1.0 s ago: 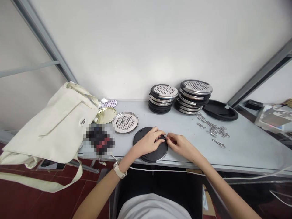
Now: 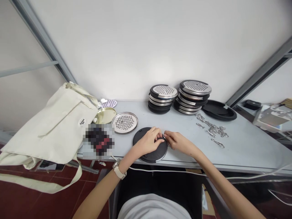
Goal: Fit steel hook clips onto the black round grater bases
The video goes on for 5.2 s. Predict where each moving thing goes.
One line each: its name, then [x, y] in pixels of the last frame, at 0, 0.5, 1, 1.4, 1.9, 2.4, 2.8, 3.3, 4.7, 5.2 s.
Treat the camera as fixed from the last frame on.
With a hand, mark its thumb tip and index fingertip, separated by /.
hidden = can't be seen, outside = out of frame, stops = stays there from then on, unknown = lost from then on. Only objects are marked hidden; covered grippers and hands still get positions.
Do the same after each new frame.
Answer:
left hand: [164, 140]/[163, 139] [163, 140]/[162, 139] [163, 140]/[162, 139] [163, 140]/[162, 139] [163, 140]/[163, 139] [164, 140]/[164, 138] [163, 140]/[168, 136] [163, 140]/[168, 136] [163, 140]/[171, 127] [164, 140]/[170, 129]

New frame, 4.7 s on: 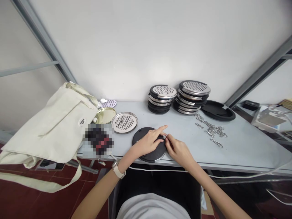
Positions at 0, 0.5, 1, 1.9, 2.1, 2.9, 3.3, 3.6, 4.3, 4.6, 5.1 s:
left hand: [162, 140]/[170, 127] [163, 140]/[170, 129] [163, 140]/[169, 136] stops

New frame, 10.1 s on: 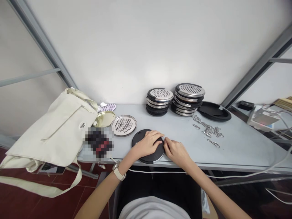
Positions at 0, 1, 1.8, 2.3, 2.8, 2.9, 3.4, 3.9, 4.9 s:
left hand: [161, 141]/[166, 137] [161, 141]/[167, 138] [161, 141]/[167, 139] [162, 141]/[161, 138] [161, 142]/[160, 139] stops

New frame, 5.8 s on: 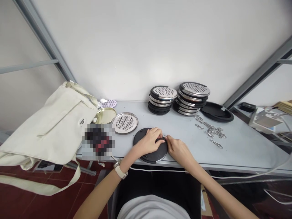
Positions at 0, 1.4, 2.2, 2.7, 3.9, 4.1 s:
left hand: [164, 140]/[162, 140] [164, 140]/[167, 138] stops

